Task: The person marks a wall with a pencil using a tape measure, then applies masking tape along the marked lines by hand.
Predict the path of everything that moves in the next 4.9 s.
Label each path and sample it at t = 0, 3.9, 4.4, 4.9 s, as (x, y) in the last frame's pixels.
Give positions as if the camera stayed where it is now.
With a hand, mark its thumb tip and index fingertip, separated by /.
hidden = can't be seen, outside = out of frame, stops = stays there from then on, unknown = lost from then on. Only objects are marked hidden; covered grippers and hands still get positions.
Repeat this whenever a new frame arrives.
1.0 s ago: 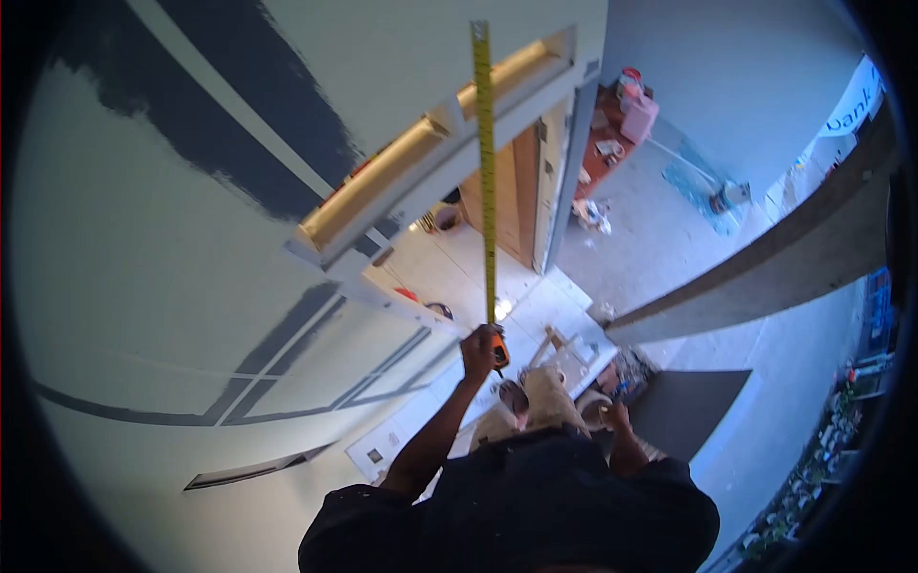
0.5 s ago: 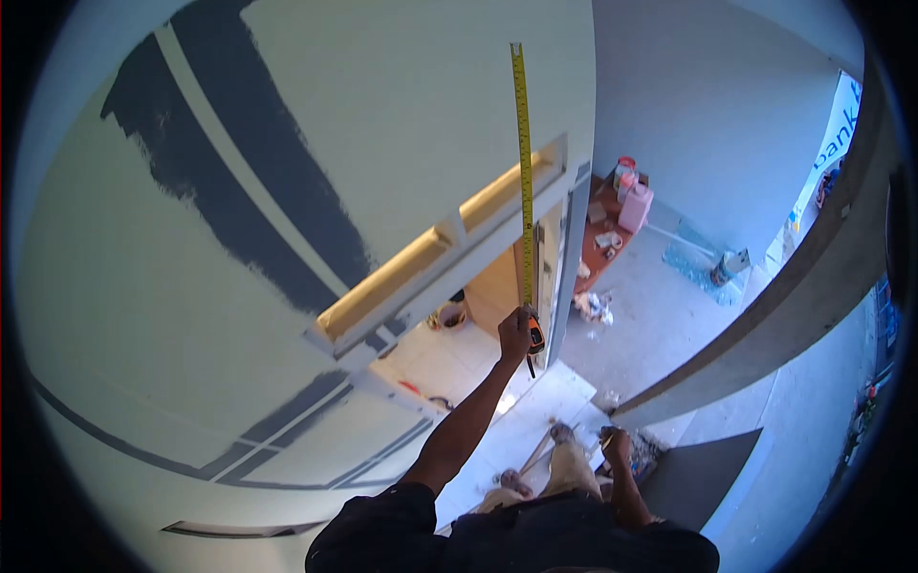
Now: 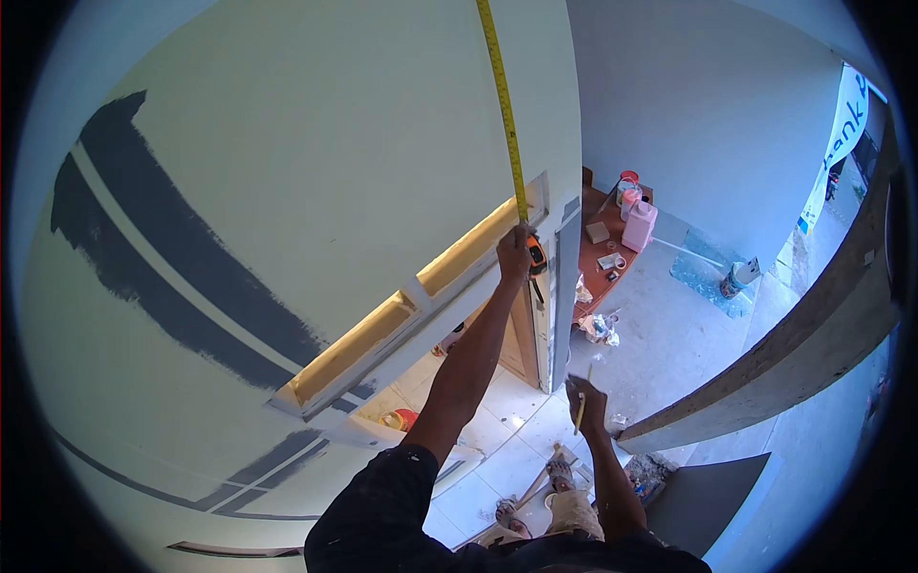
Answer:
yellow pencil: (579, 413) (550, 163) (548, 159) (599, 192)
right hand: (571, 385)/(571, 379) (531, 132)/(527, 126) (528, 131)/(524, 127) (588, 176)/(583, 166)

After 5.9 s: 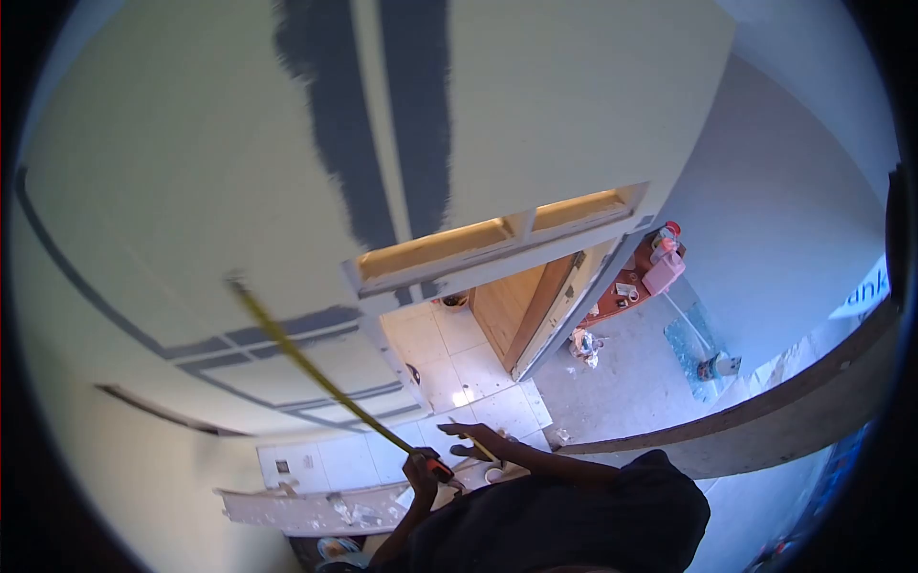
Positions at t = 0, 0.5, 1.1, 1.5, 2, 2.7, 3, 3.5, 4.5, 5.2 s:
orange and black tape measure: (439, 468) (399, 489) (426, 512) (407, 521) (389, 508) stops
yellow pencil: (485, 451) (424, 483) (426, 509) (421, 489) (410, 502) (414, 499) (414, 499) (414, 499) hidden hidden
roll of masking tape: hidden hidden (492, 476) (492, 476) (492, 476) (500, 475) (459, 463) (378, 453) (395, 421) (404, 416)
left hand: (416, 455)/(432, 457) (354, 482)/(373, 477) (411, 517)/(421, 506) (399, 515)/(406, 515) (393, 505)/(383, 512) (403, 508)/(399, 511) (424, 493)/(422, 492) (377, 468)/(363, 457) (376, 430)/(370, 409) (368, 403)/(405, 400)
right hand: (451, 451)/(441, 427) (400, 497)/(392, 485) (417, 522)/(411, 508) (425, 493)/(424, 487) (425, 499)/(426, 498) (490, 480)/(499, 481) (465, 457)/(466, 461) (397, 463)/(389, 457) (409, 441)/(406, 432) (426, 434)/(421, 419)

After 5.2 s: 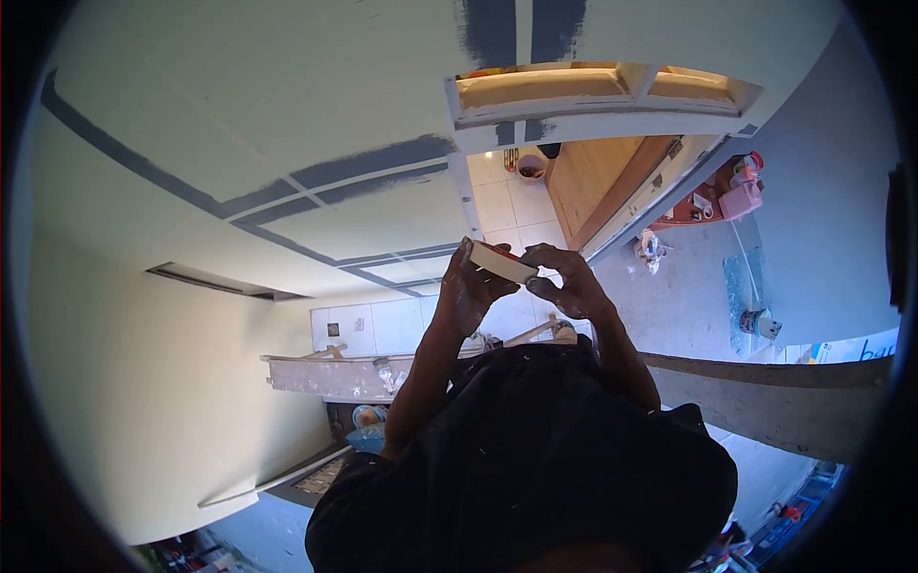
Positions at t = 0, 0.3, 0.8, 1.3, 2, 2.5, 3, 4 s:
roll of masking tape: (502, 262) (496, 269) (468, 303) (460, 350) (501, 383) (505, 373) (518, 362) (517, 331)
left hand: (462, 241)/(502, 245) (474, 272)/(469, 252) (463, 314)/(459, 298) (450, 351)/(450, 345) (470, 377)/(479, 369) (487, 361)/(496, 348) (495, 342)/(498, 334) (520, 317)/(517, 308)
right hand: (525, 287)/(521, 268) (513, 300)/(509, 275) (491, 317)/(484, 298) (490, 336)/(473, 339) (515, 357)/(493, 364) (535, 340)/(515, 348) (541, 328)/(520, 336) (523, 323)/(528, 308)

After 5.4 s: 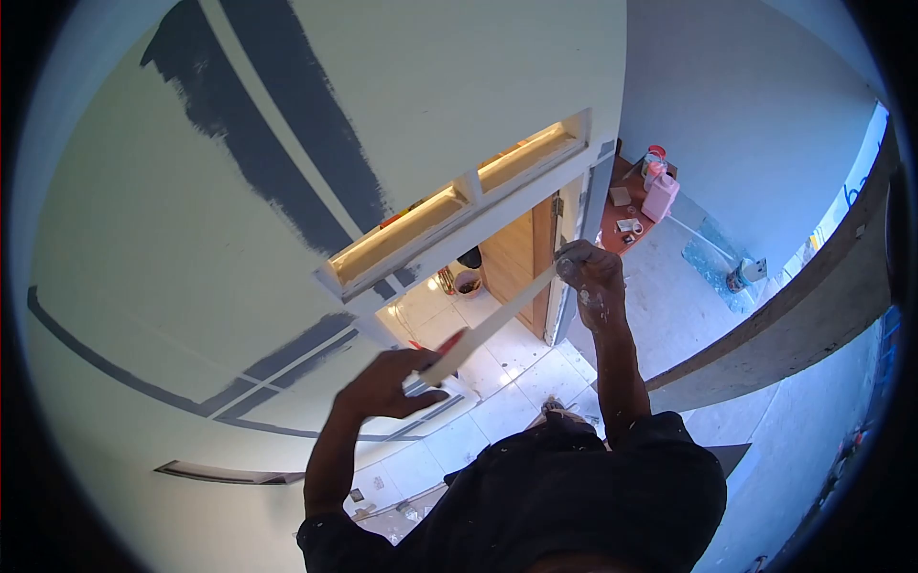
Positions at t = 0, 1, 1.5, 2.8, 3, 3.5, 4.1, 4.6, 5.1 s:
roll of masking tape: (446, 357) (338, 247) (295, 228) (356, 173) stops
left hand: (439, 406)/(442, 371) (328, 276)/(325, 265) (297, 250)/(287, 241) (363, 176)/(350, 177) (360, 175)/(345, 177) (368, 173)/(352, 175) (375, 152)/(351, 170) (371, 154)/(335, 174) (372, 148)/(334, 168)
right hand: (559, 269)/(560, 264) (642, 102)/(636, 99) (639, 74)/(636, 71) (624, 51)/(625, 52) (624, 52)/(625, 52) (624, 49)/(625, 52) (621, 49)/(621, 52) (622, 56)/(623, 53) (625, 49)/(625, 53)

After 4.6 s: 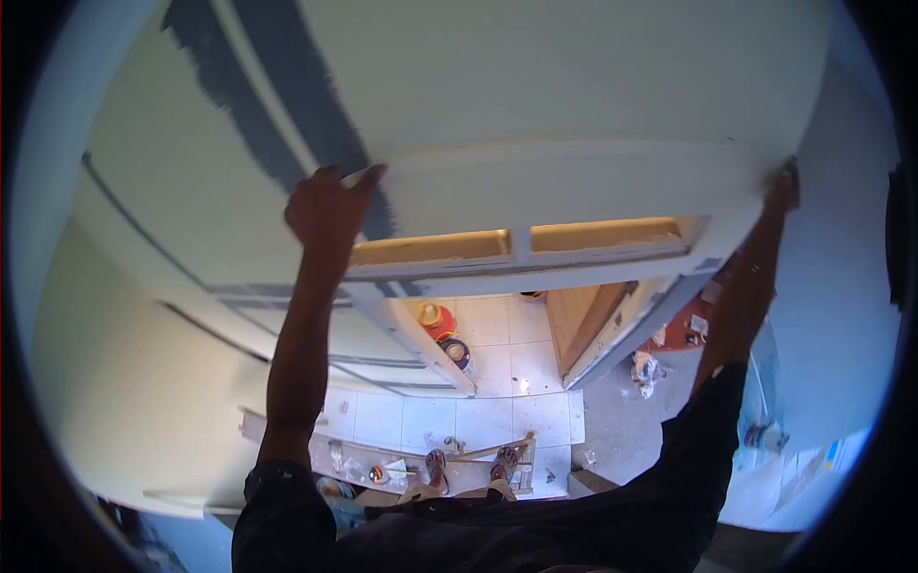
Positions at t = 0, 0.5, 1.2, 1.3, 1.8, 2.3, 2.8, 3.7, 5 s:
roll of masking tape: (353, 180) (354, 187) (345, 200) (345, 201) (346, 201) (349, 197) stops
left hand: (379, 174)/(337, 181) (379, 171)/(335, 175) (373, 174)/(328, 178) (373, 174)/(327, 177) (375, 173)/(329, 178) (375, 171)/(335, 187) (376, 176)/(345, 200) (376, 170)/(334, 187) (377, 172)/(336, 191)

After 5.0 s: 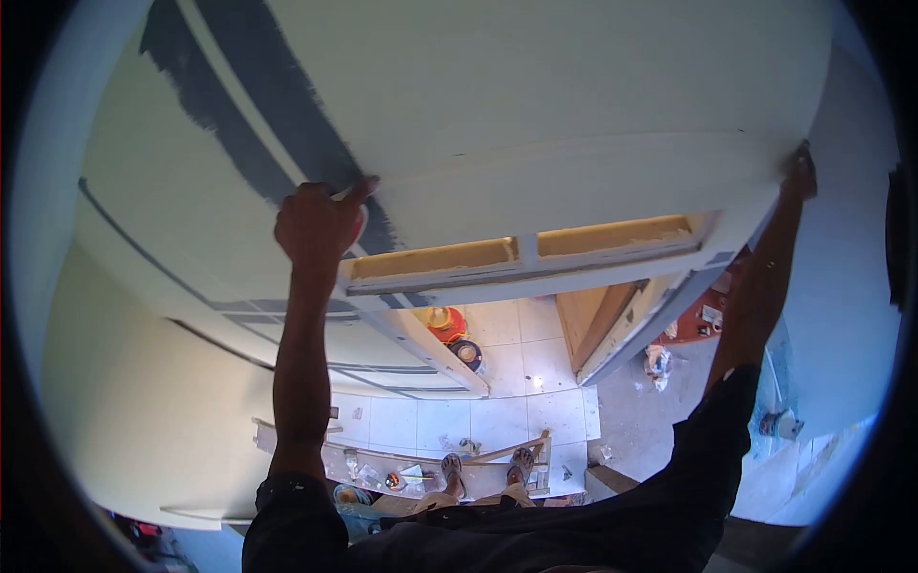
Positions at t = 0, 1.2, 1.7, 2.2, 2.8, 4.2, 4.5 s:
roll of masking tape: (349, 213) (347, 225) (343, 222) (332, 236) (311, 274) (151, 292) (154, 277)
left hand: (371, 186)/(331, 208) (374, 185)/(327, 200) (369, 189)/(327, 192) (330, 234)/(328, 223) (309, 301)/(321, 267) (157, 300)/(148, 293) (160, 278)/(153, 278)
right hand: (800, 144)/(798, 144) (638, 167)/(685, 142) (422, 211)/(446, 168) (426, 208)/(446, 166) (426, 208)/(434, 168) (419, 209)/(429, 168) (415, 213)/(417, 172)

